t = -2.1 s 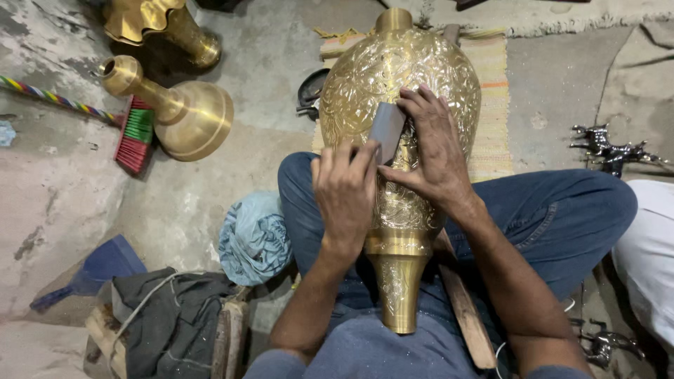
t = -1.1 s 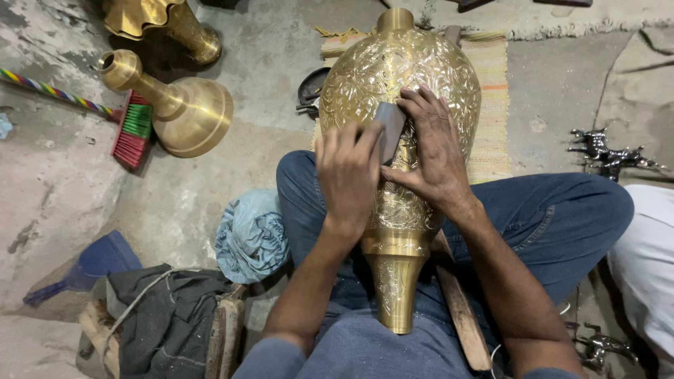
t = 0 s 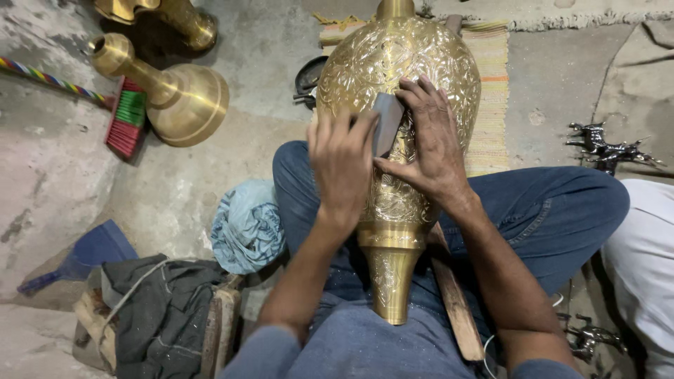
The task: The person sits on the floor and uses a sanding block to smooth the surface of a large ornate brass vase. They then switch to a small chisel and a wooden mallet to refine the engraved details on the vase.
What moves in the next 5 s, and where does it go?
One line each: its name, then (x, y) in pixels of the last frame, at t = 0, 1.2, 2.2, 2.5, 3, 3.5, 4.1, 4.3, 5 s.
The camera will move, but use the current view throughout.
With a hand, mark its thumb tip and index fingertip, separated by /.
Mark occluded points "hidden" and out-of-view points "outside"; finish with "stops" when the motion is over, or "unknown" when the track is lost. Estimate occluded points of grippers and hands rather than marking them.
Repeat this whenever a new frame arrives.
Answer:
left hand: (379, 120)/(373, 108) (383, 114)/(379, 96) (377, 114)/(376, 97) (379, 120)/(374, 106) (378, 115)/(371, 103) (378, 109)/(374, 93) (375, 113)/(372, 95) (367, 145)/(363, 130) (377, 107)/(372, 91)

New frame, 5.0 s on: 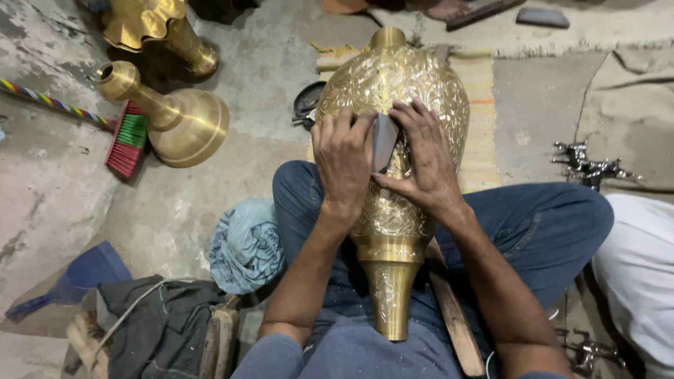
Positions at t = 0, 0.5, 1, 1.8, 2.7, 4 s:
left hand: (373, 128)/(368, 114) (376, 128)/(371, 114) (376, 135)/(373, 120) (377, 132)/(373, 117) (387, 115)/(384, 101) (391, 140)/(391, 125)
right hand: (369, 181)/(395, 110) (371, 181)/(396, 111) (371, 181)/(397, 110) (372, 182)/(398, 112) (371, 180)/(400, 107) (411, 127)/(408, 116)

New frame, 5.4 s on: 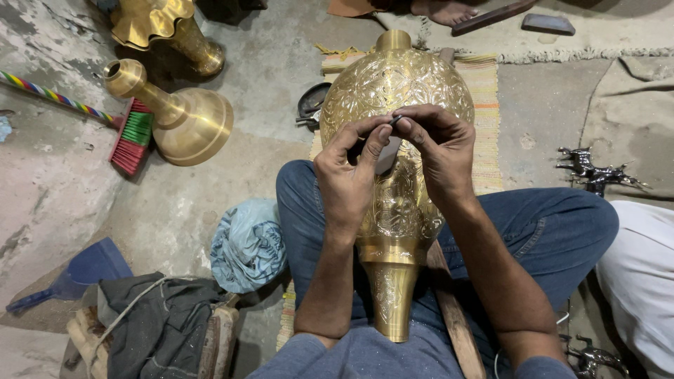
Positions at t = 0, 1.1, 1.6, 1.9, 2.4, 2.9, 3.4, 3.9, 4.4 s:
grey rectangular sanding stone: (386, 154) (386, 154) (386, 154) (384, 145) (385, 129) stops
small metal chisel: (395, 120) (395, 120) (394, 120) (373, 136) (372, 151) (370, 151) (369, 154) (368, 157) hidden
left hand: (386, 133)/(385, 121) (385, 133)/(387, 120) (384, 134)/(384, 123) (373, 140)/(378, 130) (367, 163)/(366, 148) (372, 161)/(365, 145) (371, 161)/(366, 145) (370, 155)/(363, 139) (369, 149)/(362, 142)
right hand: (406, 127)/(405, 116) (404, 126)/(405, 115) (402, 127)/(403, 115) (390, 137)/(393, 114) (372, 173)/(394, 96) stops

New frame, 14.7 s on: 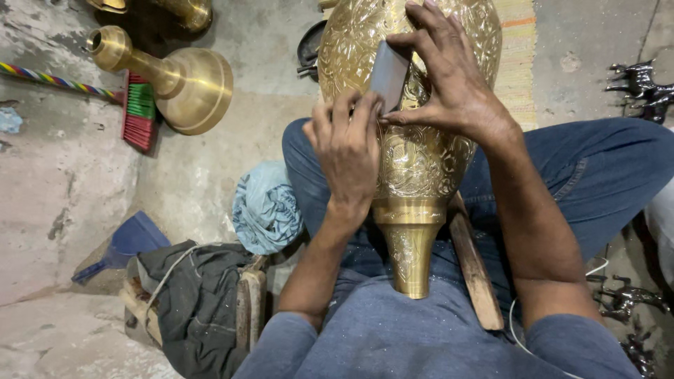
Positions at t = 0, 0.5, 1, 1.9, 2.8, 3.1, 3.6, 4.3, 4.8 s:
left hand: (378, 112)/(372, 95) (374, 111)/(372, 93) (373, 112)/(374, 93) (373, 108)/(369, 93) (374, 108)/(372, 89) (374, 110)/(373, 89) (371, 111)/(371, 91) (375, 107)/(372, 88) (378, 97)/(376, 78)
right hand: (387, 130)/(396, 41) (387, 128)/(398, 31) (385, 130)/(393, 33) (384, 128)/(398, 18) (387, 128)/(395, 32) (389, 128)/(396, 33) (388, 129)/(397, 32) (384, 127)/(394, 30) (389, 129)/(399, 28)

